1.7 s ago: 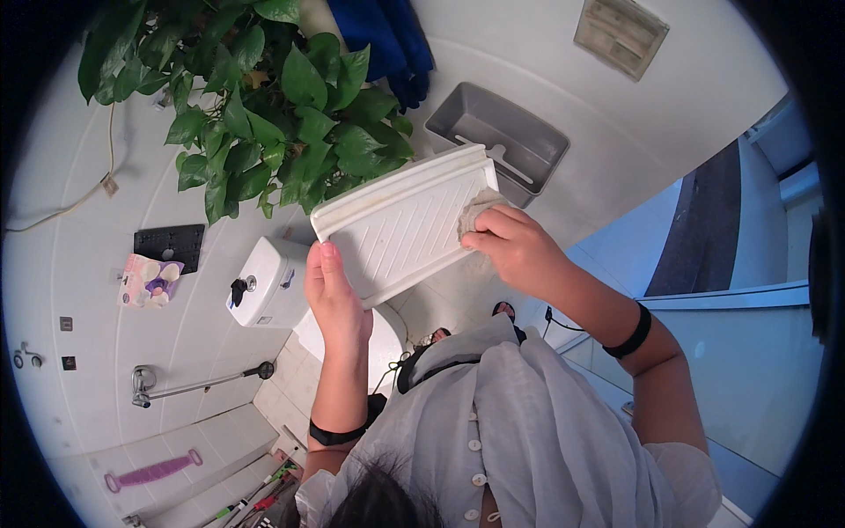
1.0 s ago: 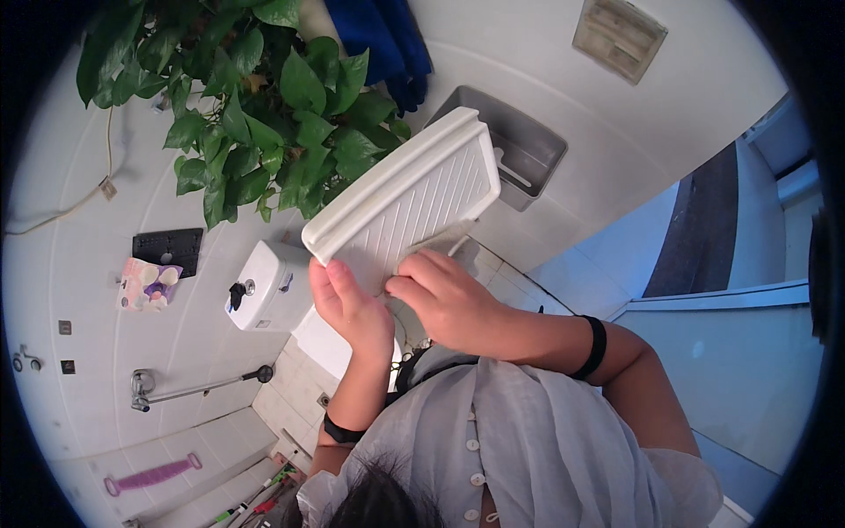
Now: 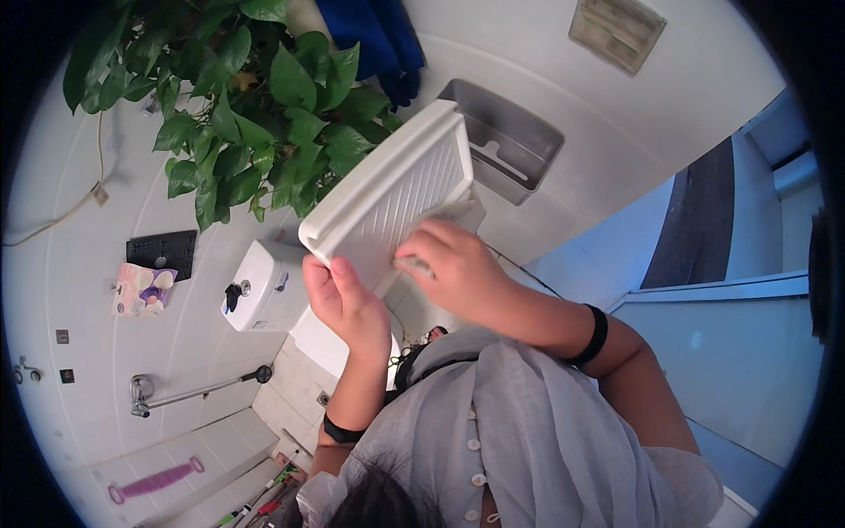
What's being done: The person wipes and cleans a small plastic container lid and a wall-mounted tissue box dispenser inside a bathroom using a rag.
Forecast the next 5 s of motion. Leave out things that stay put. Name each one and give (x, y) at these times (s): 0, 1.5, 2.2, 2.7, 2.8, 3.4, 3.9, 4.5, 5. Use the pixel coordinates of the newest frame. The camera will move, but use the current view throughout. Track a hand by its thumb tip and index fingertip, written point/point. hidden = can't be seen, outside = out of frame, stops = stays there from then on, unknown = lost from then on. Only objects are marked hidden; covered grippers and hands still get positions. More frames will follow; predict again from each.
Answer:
white plastic dispenser lid: (393, 195) (394, 212) (412, 188) (410, 254) (415, 247) (414, 249) (391, 240) (389, 243) (405, 242)
gray-beige rag: (449, 222) (482, 211) (483, 216) (486, 236) (495, 217) (388, 225) (398, 237) (398, 234) (410, 229)
left hand: (336, 254)/(347, 249) (319, 257)/(335, 249) (325, 280)/(327, 235) (375, 265)/(376, 209) (384, 253)/(384, 204) (405, 269)/(393, 200) (385, 278)/(361, 208) (396, 289)/(360, 221) (400, 282)/(368, 217)
right hand: (414, 257)/(417, 252) (478, 211)/(482, 206) (467, 206)/(453, 190) (468, 253)/(458, 216) (478, 226)/(479, 167) (413, 234)/(394, 211) (418, 250)/(385, 235) (427, 252)/(409, 242) (427, 244)/(409, 230)

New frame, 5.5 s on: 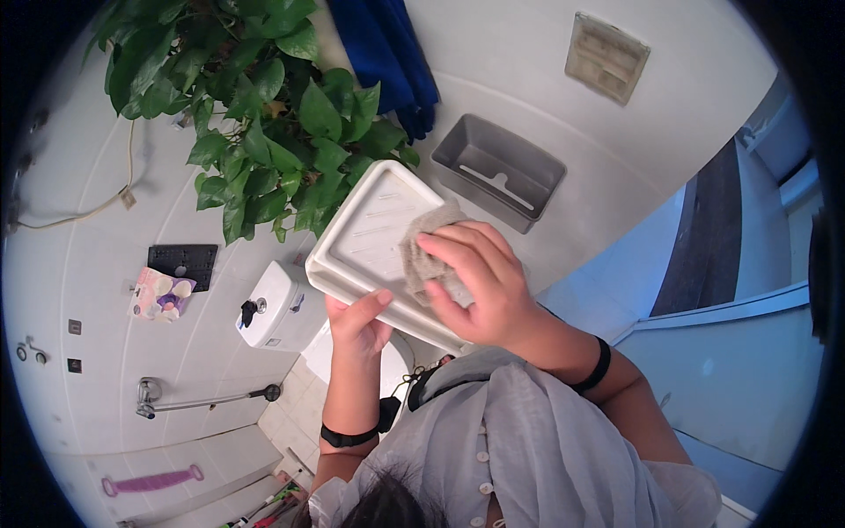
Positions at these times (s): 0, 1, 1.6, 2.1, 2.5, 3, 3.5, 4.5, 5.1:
white plastic dispenser lid: (396, 255) (413, 269) (407, 259) (413, 258) (416, 250) (416, 249) (426, 263) (382, 266) (378, 257)
gray-beige rag: (433, 251) (418, 227) (417, 232) (422, 216) (426, 210) (414, 205) (430, 228) (480, 244) (475, 274)
left hand: (384, 298)/(362, 234) (394, 313)/(385, 242) (403, 298)/(379, 239) (407, 291)/(389, 235) (411, 287)/(392, 238) (416, 282)/(397, 243) (421, 291)/(407, 249) (340, 303)/(325, 250) (336, 298)/(325, 245)
right hand: (445, 267)/(431, 236) (394, 261)/(387, 255) (406, 218)/(415, 219) (413, 204)/(421, 208) (422, 191)/(429, 191) (416, 182)/(425, 183) (432, 205)/(441, 205) (486, 217)/(477, 209) (468, 271)/(461, 245)

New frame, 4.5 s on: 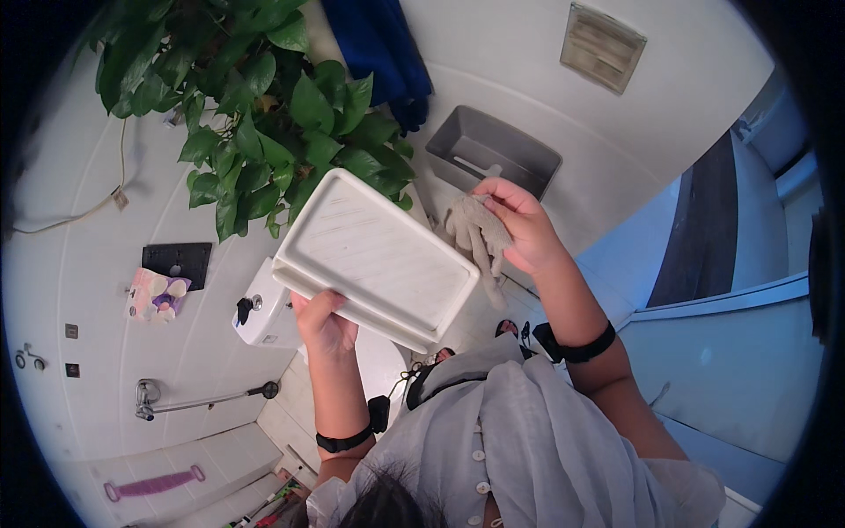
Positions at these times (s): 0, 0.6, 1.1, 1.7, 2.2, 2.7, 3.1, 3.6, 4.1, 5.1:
white plastic dispenser lid: (376, 259) (373, 249) (379, 245) (403, 247) (399, 245) (396, 238) (388, 226) (331, 223) (347, 216) (343, 228)
gray-beige rag: (475, 235) (471, 265) (442, 292) (378, 251) (413, 293) (389, 235) (412, 257) (409, 260) (410, 243) (414, 237)
left hand: (335, 298)/(319, 244) (330, 292)/(319, 239) (321, 260)/(341, 234) (333, 257)/(358, 230) (324, 253)/(350, 238) (333, 265)/(356, 236) (314, 263)/(330, 235) (267, 284)/(282, 239) (263, 268)/(280, 230) (291, 291)/(298, 241)
right hand: (481, 207)/(472, 199) (464, 262)/(456, 236) (451, 305)/(452, 293) (403, 271)/(378, 245) (424, 329)/(402, 310) (399, 270)/(389, 248) (408, 299)/(399, 277) (416, 297)/(410, 268) (415, 291)/(407, 265) (429, 256)/(422, 225)

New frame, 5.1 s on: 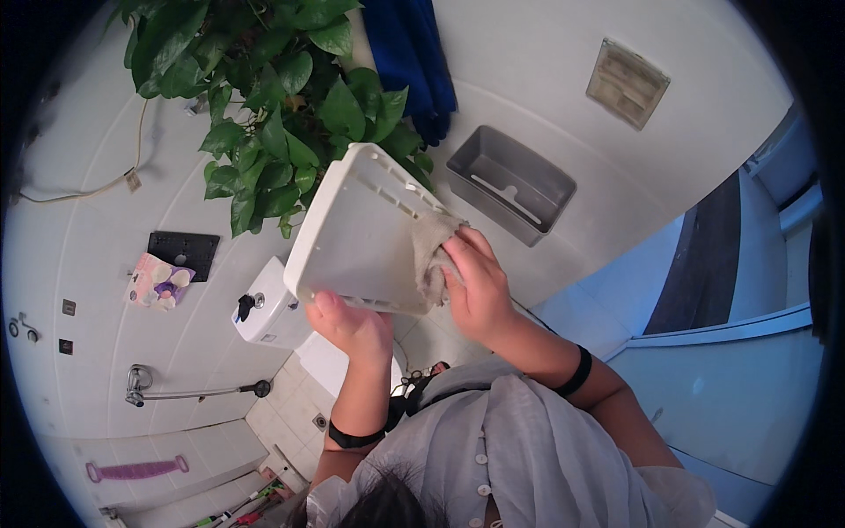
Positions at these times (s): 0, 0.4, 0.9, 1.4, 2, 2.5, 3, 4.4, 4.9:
white plastic dispenser lid: (367, 235) (373, 235) (380, 238) (381, 238) (396, 243) (396, 245) (404, 246) (414, 255) (404, 257)
gray-beige rag: (434, 251) (442, 257) (486, 256) (441, 277) (432, 303) (432, 300) (433, 329) (420, 273) (434, 271)
left hand: (313, 292)/(320, 244) (324, 285)/(330, 245) (301, 253)/(321, 228) (299, 257)/(324, 233) (316, 247)/(343, 227) (318, 239)/(349, 223) (327, 236)/(359, 223) (340, 253)/(368, 240) (342, 265)/(363, 251)
right hand: (447, 270)/(444, 239) (457, 263)/(453, 237) (495, 212)/(494, 191) (433, 318)/(412, 308) (435, 320)/(426, 309) (445, 314)/(430, 308) (448, 324)/(434, 323) (416, 322)/(406, 283) (445, 283)/(433, 261)

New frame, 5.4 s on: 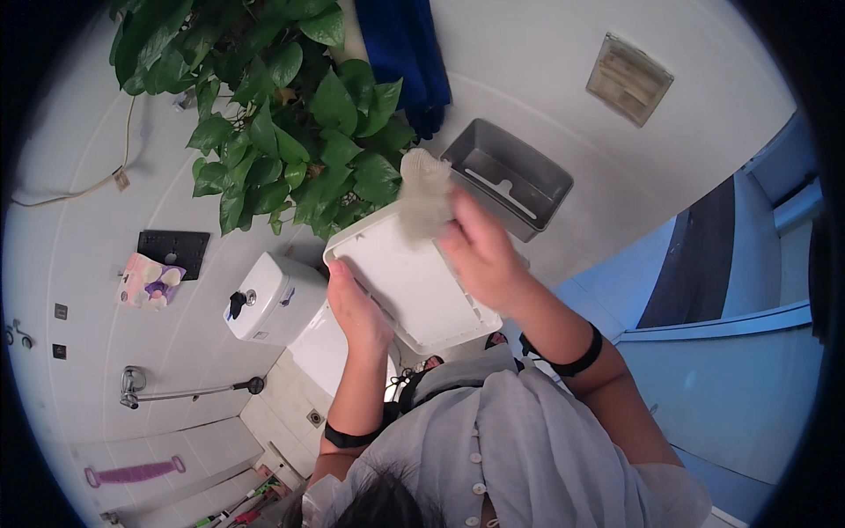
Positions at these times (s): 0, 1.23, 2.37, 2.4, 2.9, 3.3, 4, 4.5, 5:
white plastic dispenser lid: (413, 277) (385, 239) (456, 237) (462, 233) (491, 256) (480, 267) (472, 273) (472, 270) (476, 281)
gray-beige rag: (424, 198) (460, 267) (464, 271) (468, 261) (537, 143) (545, 215) (491, 230) (511, 256) (521, 273)
left hand: (325, 263)/(343, 237) (467, 277)/(412, 230) (475, 313)/(450, 249) (473, 314)/(451, 252) (469, 328)/(468, 261) (454, 326)/(452, 255) (462, 307)/(451, 261) (449, 324)/(445, 280) (452, 330)/(452, 290)
right hand: (451, 228)/(443, 183) (456, 306)/(463, 276) (458, 290)/(454, 283) (456, 285)/(456, 276) (511, 162)/(526, 153) (545, 180)/(552, 160) (476, 217)/(478, 171) (504, 231)/(484, 195) (509, 242)/(499, 228)

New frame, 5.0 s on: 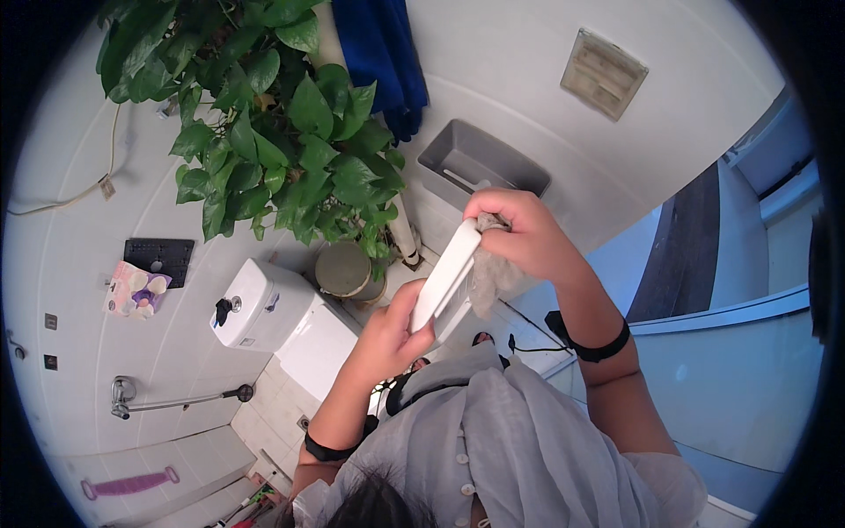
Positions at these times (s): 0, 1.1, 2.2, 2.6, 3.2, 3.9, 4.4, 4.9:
white plastic dispenser lid: (452, 277) (446, 299) (449, 304) (449, 304) (440, 292) (403, 258) (391, 245) (396, 257)
gray-beige rag: (495, 267) (492, 270) (496, 277) (492, 276) (501, 237) (422, 290) (435, 298) (417, 310)
left hand: (430, 327)/(428, 287) (419, 324)/(424, 285) (422, 332)/(430, 296) (423, 328)/(430, 294) (399, 299)/(406, 275) (361, 258)/(373, 249) (348, 263)/(356, 250) (352, 262)/(360, 252)
right hand: (482, 236)/(472, 224) (473, 235)/(466, 215) (473, 237)/(457, 233) (474, 238)/(456, 233) (518, 156)/(519, 137) (430, 319)/(405, 298) (450, 322)/(442, 315) (436, 331)/(426, 331)

